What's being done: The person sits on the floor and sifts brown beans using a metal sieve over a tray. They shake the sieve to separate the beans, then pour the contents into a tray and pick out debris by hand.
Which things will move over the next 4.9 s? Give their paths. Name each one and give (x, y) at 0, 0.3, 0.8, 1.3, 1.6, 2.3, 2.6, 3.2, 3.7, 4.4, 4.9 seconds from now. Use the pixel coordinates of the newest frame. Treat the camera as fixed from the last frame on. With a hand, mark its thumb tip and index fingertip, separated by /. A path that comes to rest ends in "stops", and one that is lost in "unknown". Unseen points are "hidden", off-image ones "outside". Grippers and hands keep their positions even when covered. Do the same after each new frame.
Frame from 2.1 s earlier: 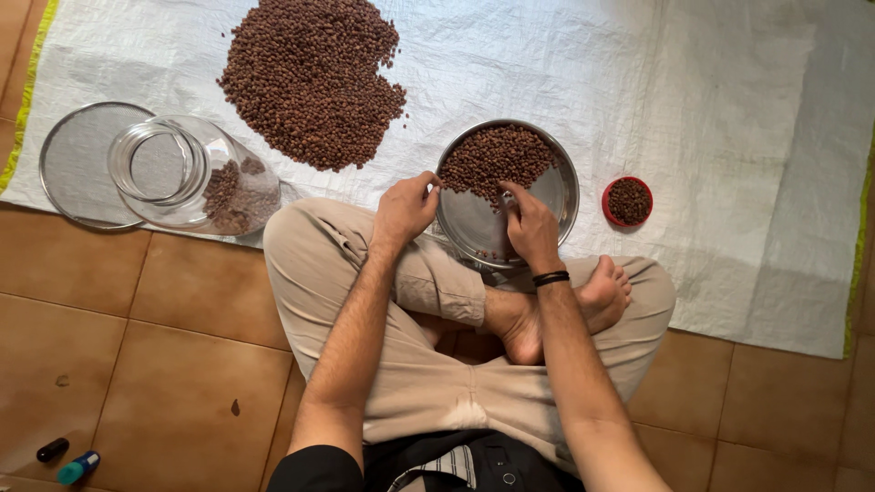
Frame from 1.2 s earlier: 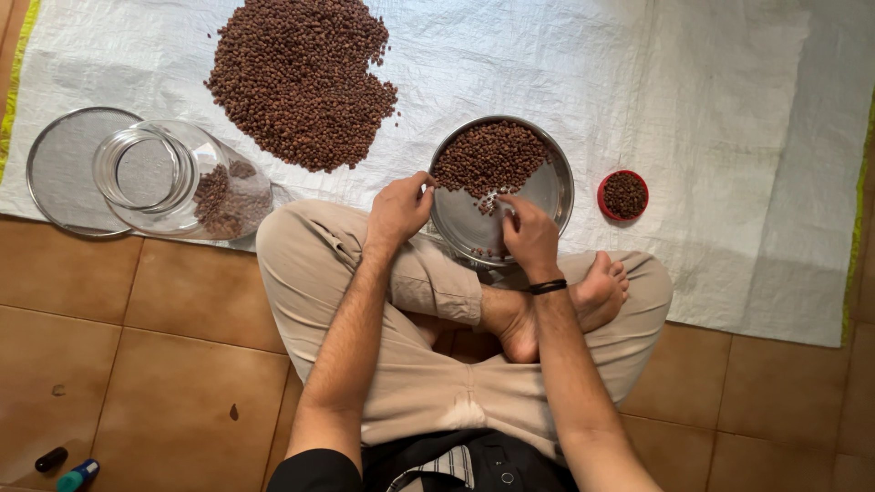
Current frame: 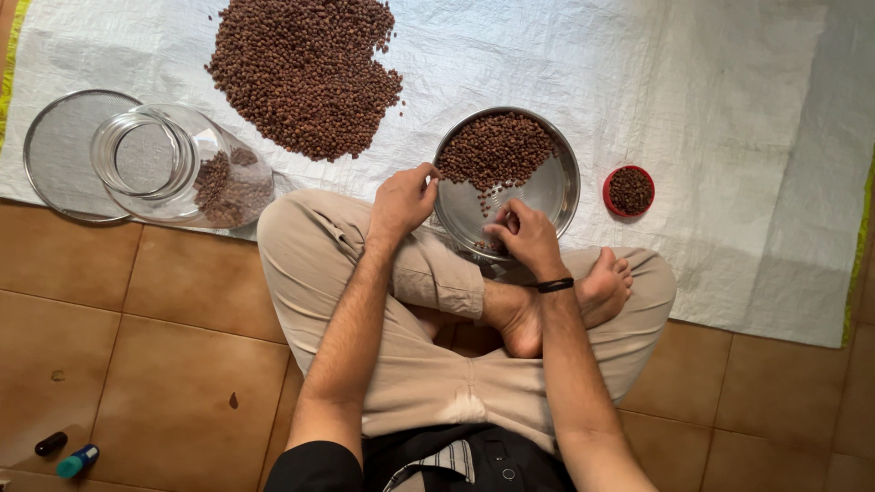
right hand: (490, 226)/(505, 218) (499, 216)/(490, 212) (499, 218)/(483, 207) (487, 231)/(501, 224) (489, 232)/(492, 224) (487, 240)/(487, 234) (492, 235)/(490, 227) (488, 245)/(484, 237) (485, 249)/(482, 241) (507, 201)/(515, 205) (494, 214)/(500, 200)

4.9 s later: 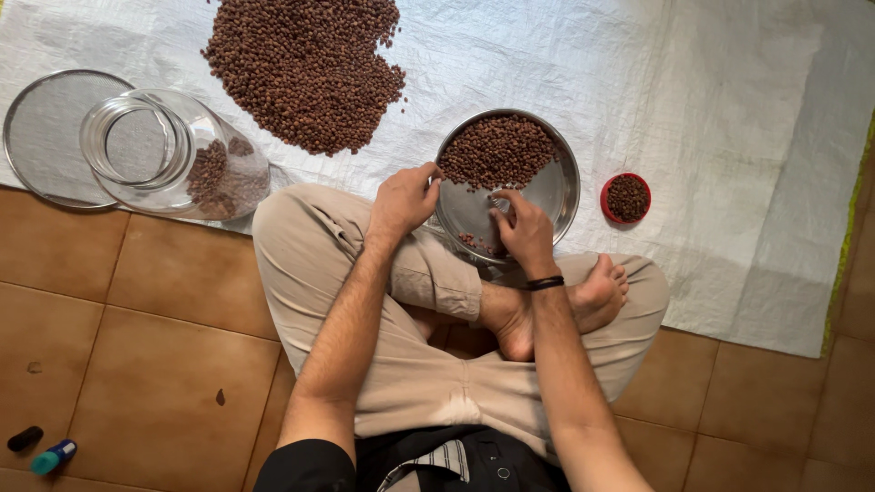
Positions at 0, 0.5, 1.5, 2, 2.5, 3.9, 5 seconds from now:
right hand: (489, 211)/(496, 197) (499, 212)/(504, 202) (499, 202)/(502, 200) (524, 197)/(520, 179) (530, 208)/(525, 185) (516, 200)/(515, 202) (517, 218)/(518, 208)

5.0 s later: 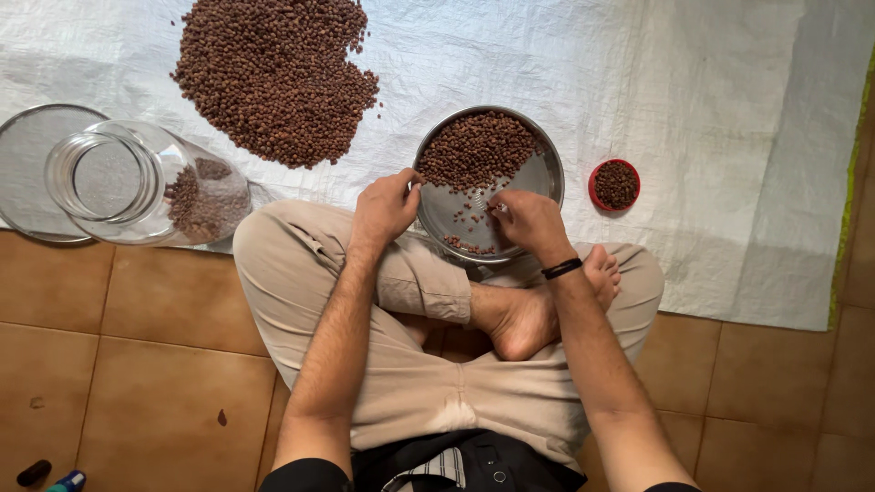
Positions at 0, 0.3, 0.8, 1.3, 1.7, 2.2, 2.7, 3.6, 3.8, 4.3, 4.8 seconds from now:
right hand: (494, 213)/(494, 203) (497, 212)/(500, 206) (492, 220)/(491, 215) (475, 237)/(483, 226) (504, 217)/(500, 219) (494, 236)/(500, 228) (524, 201)/(524, 203) (497, 212)/(502, 203) (493, 210)/(491, 202) (482, 221)/(480, 215) (473, 223)/(471, 216)

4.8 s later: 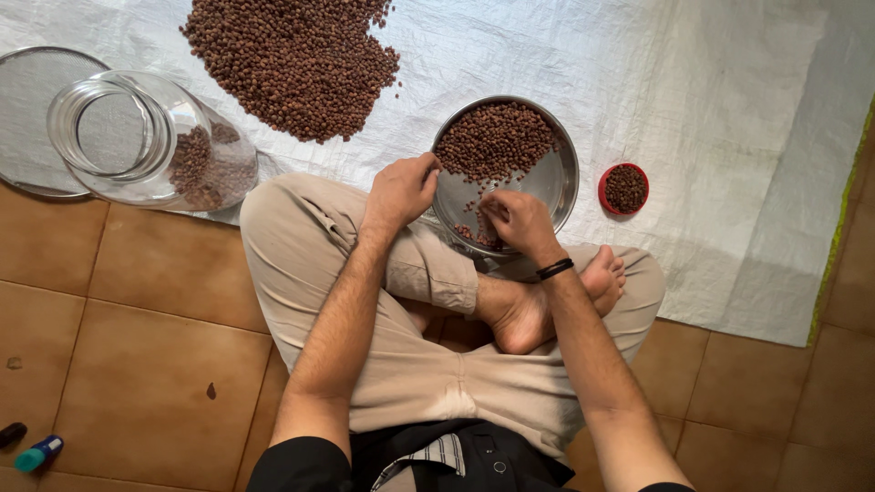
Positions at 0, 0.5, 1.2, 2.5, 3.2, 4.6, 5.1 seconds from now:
right hand: (484, 209)/(482, 202) (499, 196)/(509, 192) (493, 200)/(495, 196) (455, 202)/(480, 198) (444, 203)/(466, 189) (509, 189)/(504, 184) (506, 194)/(504, 187)

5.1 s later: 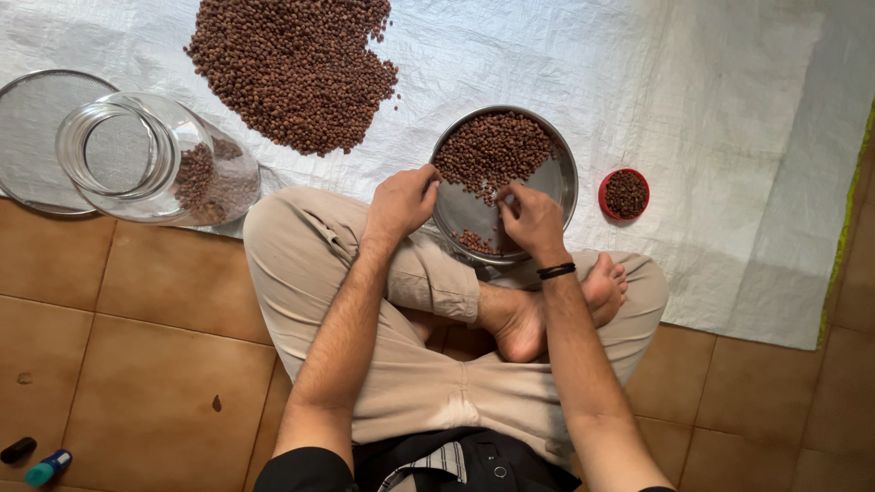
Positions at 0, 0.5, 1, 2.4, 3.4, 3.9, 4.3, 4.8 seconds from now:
right hand: (503, 202)/(501, 194) (498, 194)/(498, 189) (507, 183)/(504, 183) (493, 197)/(492, 192) (489, 200)/(490, 194) (513, 188)/(509, 187) (488, 193)/(483, 187) (480, 197)/(479, 190)

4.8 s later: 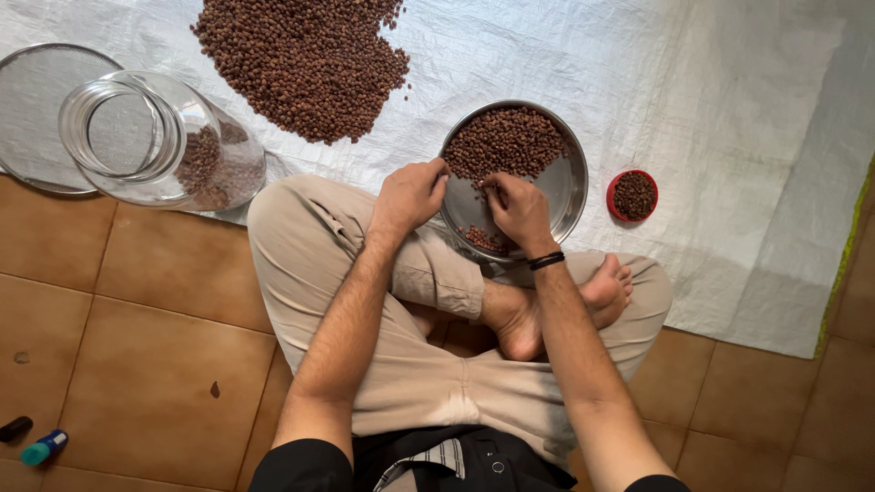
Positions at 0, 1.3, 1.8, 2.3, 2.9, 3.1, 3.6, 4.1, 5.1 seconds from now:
right hand: (488, 188)/(487, 181) (512, 189)/(502, 170) (523, 199)/(512, 185) (517, 208)/(508, 203) (511, 201)/(511, 197) (551, 196)/(544, 196) (519, 208)/(522, 203) (499, 220)/(522, 221) (474, 213)/(501, 212)

